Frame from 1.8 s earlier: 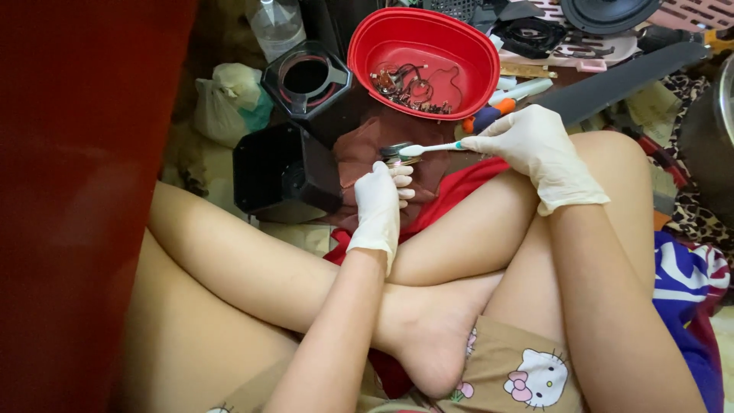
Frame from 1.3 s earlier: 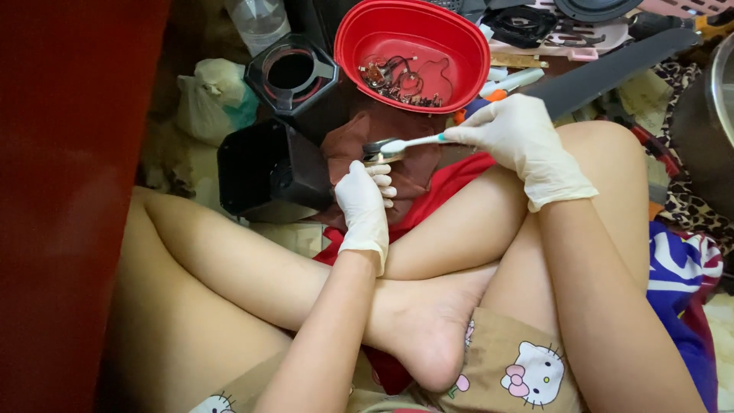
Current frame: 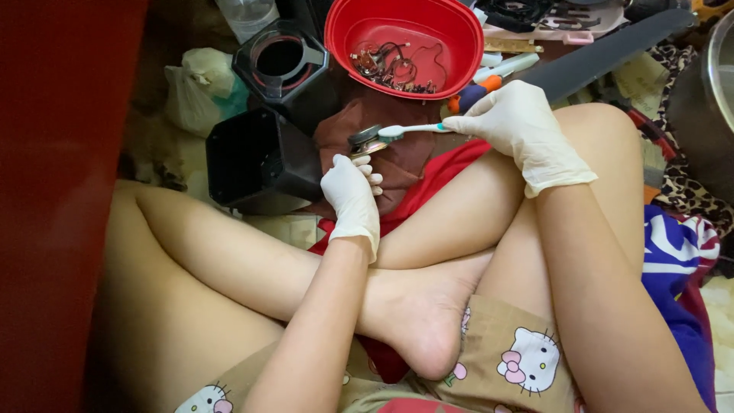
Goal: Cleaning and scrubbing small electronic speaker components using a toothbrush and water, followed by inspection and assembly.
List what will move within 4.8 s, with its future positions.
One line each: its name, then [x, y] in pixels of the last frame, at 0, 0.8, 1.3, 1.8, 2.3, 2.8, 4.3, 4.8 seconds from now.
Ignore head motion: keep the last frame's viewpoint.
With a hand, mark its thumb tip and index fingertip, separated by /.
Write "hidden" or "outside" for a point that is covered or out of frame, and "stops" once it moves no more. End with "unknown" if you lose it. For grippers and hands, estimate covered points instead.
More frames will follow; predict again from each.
white and teal toothbrush: [425, 128] [415, 124] [412, 129] [419, 122] [419, 118] [421, 106] [413, 133] [434, 123]
left hand: [339, 158]/[364, 158] [379, 122]/[387, 159] [354, 126]/[379, 146] [335, 138]/[355, 144] [346, 132]/[360, 150] [356, 139]/[374, 145] [348, 143]/[366, 149] [348, 142]/[359, 152]
right hand: [447, 128]/[465, 123] [438, 130]/[462, 130] [436, 133]/[461, 131] [442, 124]/[465, 123] [441, 122]/[458, 118] [447, 110]/[463, 116] [436, 137]/[452, 128] [453, 128]/[463, 112]

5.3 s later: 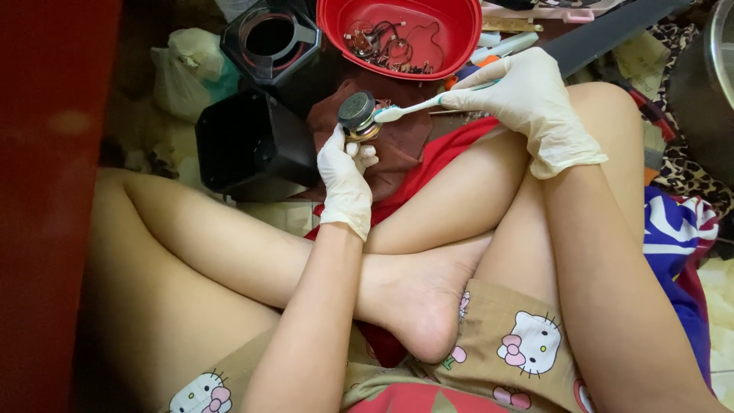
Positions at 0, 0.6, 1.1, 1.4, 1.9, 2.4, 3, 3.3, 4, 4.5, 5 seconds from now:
white and teal toothbrush: [429, 103] [428, 93] [422, 100] [423, 98] [420, 101] [422, 97] [427, 87] [418, 101] [412, 109] [426, 84] [426, 82]
small speaker driver with orange cone: [360, 117] [362, 116] [359, 116] [360, 115] [359, 115] [360, 114] [364, 113] [373, 118] [380, 116] [375, 113] [387, 115]
left hand: [335, 127]/[352, 128] [336, 125]/[352, 128] [334, 125]/[351, 126] [334, 126]/[350, 125] [333, 126]/[351, 124] [333, 124]/[350, 126] [336, 122]/[353, 123] [340, 125]/[358, 130] [346, 121]/[367, 127] [342, 120]/[362, 126] [352, 116]/[370, 132]
right hand: [449, 104]/[458, 87] [452, 98]/[462, 87] [445, 103]/[455, 93] [450, 101]/[459, 92] [451, 97]/[461, 86] [449, 100]/[457, 91] [452, 91]/[464, 83] [444, 103]/[453, 93] [438, 106]/[449, 99] [453, 88]/[463, 81] [453, 86]/[465, 81]

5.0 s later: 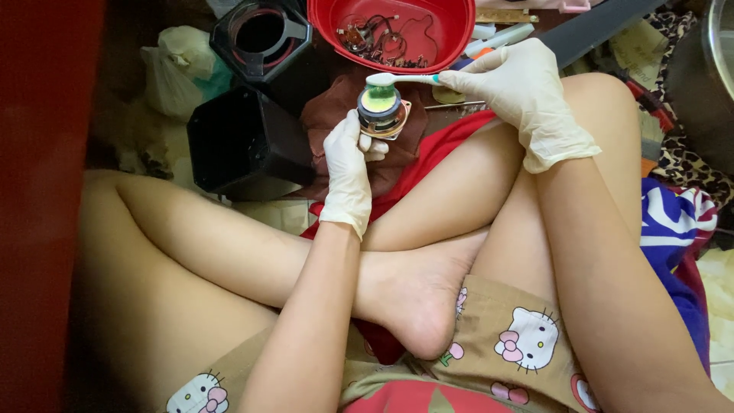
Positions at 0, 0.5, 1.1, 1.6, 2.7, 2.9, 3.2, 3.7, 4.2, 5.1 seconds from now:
white and teal toothbrush: [421, 78] [420, 76] [408, 99] [426, 75] [425, 90] [426, 80] [436, 75] [415, 83] [417, 88] [442, 60]
small speaker driver with orange cone: [382, 112] [381, 111] [390, 115] [375, 106] [357, 102] [361, 102] [368, 92] [364, 92] [365, 94] [397, 89]
left hand: [347, 114]/[366, 130] [346, 114]/[366, 126] [361, 118]/[382, 117] [345, 117]/[363, 115] [343, 120]/[353, 121] [344, 119]/[357, 118] [346, 102]/[356, 122] [344, 105]/[355, 125] [346, 111]/[359, 119] [370, 98]/[387, 111]
right hand: [448, 82]/[460, 77] [447, 80]/[459, 75] [432, 98]/[445, 88] [451, 78]/[464, 77] [450, 94]/[458, 87] [449, 84]/[459, 78] [448, 87]/[470, 74] [426, 95]/[449, 82] [434, 97]/[450, 85] [457, 73]/[473, 75]

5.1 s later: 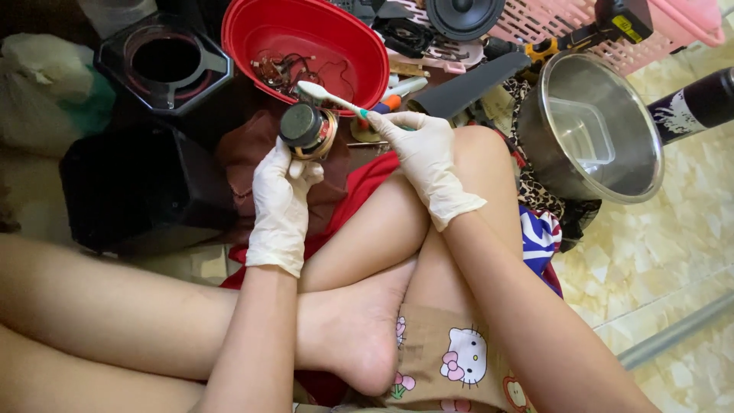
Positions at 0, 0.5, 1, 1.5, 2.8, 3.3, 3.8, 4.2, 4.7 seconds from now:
white and teal toothbrush: [350, 107] [457, 49] [561, 95] hidden hidden hidden hidden hidden hidden
small speaker driver with orange cone: [307, 130] [311, 128] [301, 130] [300, 133] [245, 145] [251, 150] [283, 148] [300, 155] [294, 156]
brown cleaning cloth: [292, 170] [292, 170] [292, 170] [292, 170] [287, 143] [246, 138] [244, 152] [251, 149] [264, 179]
left hand: [281, 137]/[299, 150] [283, 132]/[300, 145] [274, 136]/[291, 147] [275, 138]/[290, 149] [240, 151]/[245, 165] [259, 152]/[265, 174] [322, 164]/[287, 148] [305, 166]/[286, 132] [245, 198]/[127, 133]
right hand: [364, 119]/[376, 121] [476, 70]/[457, 88] [567, 104]/[560, 97] [597, 73]/[553, 86] [328, 115]/[329, 106] [264, 124]/[271, 93] [300, 111]/[273, 120] [295, 88]/[279, 113] [311, 88]/[291, 112]

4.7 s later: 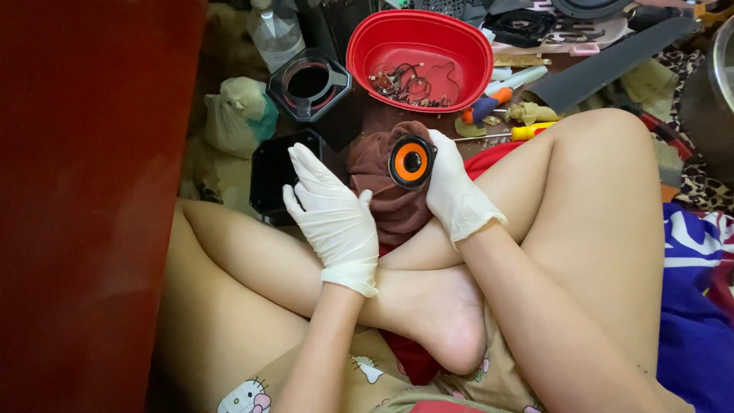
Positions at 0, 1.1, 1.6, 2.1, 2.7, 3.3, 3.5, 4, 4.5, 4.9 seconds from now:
small speaker driver with orange cone: [411, 162] [480, 136] [483, 132] [505, 108] [487, 141] [455, 161] [472, 158] hidden hidden hidden
brown cleaning cloth: [384, 181] [422, 170] [426, 165] [438, 141] [425, 162] [385, 163] [375, 174] [388, 169] stops
left hand: [369, 196]/[297, 147] [346, 196]/[302, 136] [377, 177]/[321, 130] [417, 166]/[405, 138] [412, 168]/[411, 155] [431, 155]/[449, 144] [462, 169]/[457, 131] [463, 179]/[445, 132] [473, 185]/[437, 126] [461, 179]/[440, 135]
right hand: [429, 103]/[411, 125] [491, 90]/[469, 107] [493, 82]/[469, 97] [502, 69]/[474, 87] [492, 92]/[463, 107] [462, 97]/[429, 120] [477, 110]/[448, 117] [458, 122]/[437, 123] [458, 127]/[444, 124] [449, 125]/[435, 122]

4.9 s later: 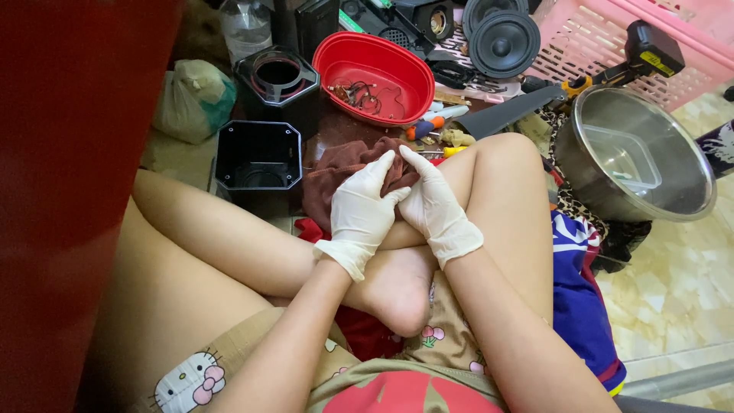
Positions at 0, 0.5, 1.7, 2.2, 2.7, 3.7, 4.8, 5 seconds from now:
small speaker driver with orange cone: hidden [392, 163] [392, 159] [397, 162] [393, 165] [402, 179] stops
brown cleaning cloth: [350, 172] [350, 168] [350, 167] [359, 167] [365, 167] [370, 175] stops
left hand: [407, 195]/[393, 155] [416, 196]/[410, 165] [406, 188]/[414, 164] [408, 189]/[382, 140] [404, 195]/[365, 143] [423, 204]/[390, 149] [424, 205]/[381, 147] [424, 212]/[389, 145]
right hand: [403, 145]/[389, 144] [409, 149]/[394, 149] [410, 139]/[401, 152] [405, 148]/[393, 146] [397, 150]/[394, 142] [420, 141]/[397, 146] [412, 143]/[398, 152] [415, 139]/[395, 151]

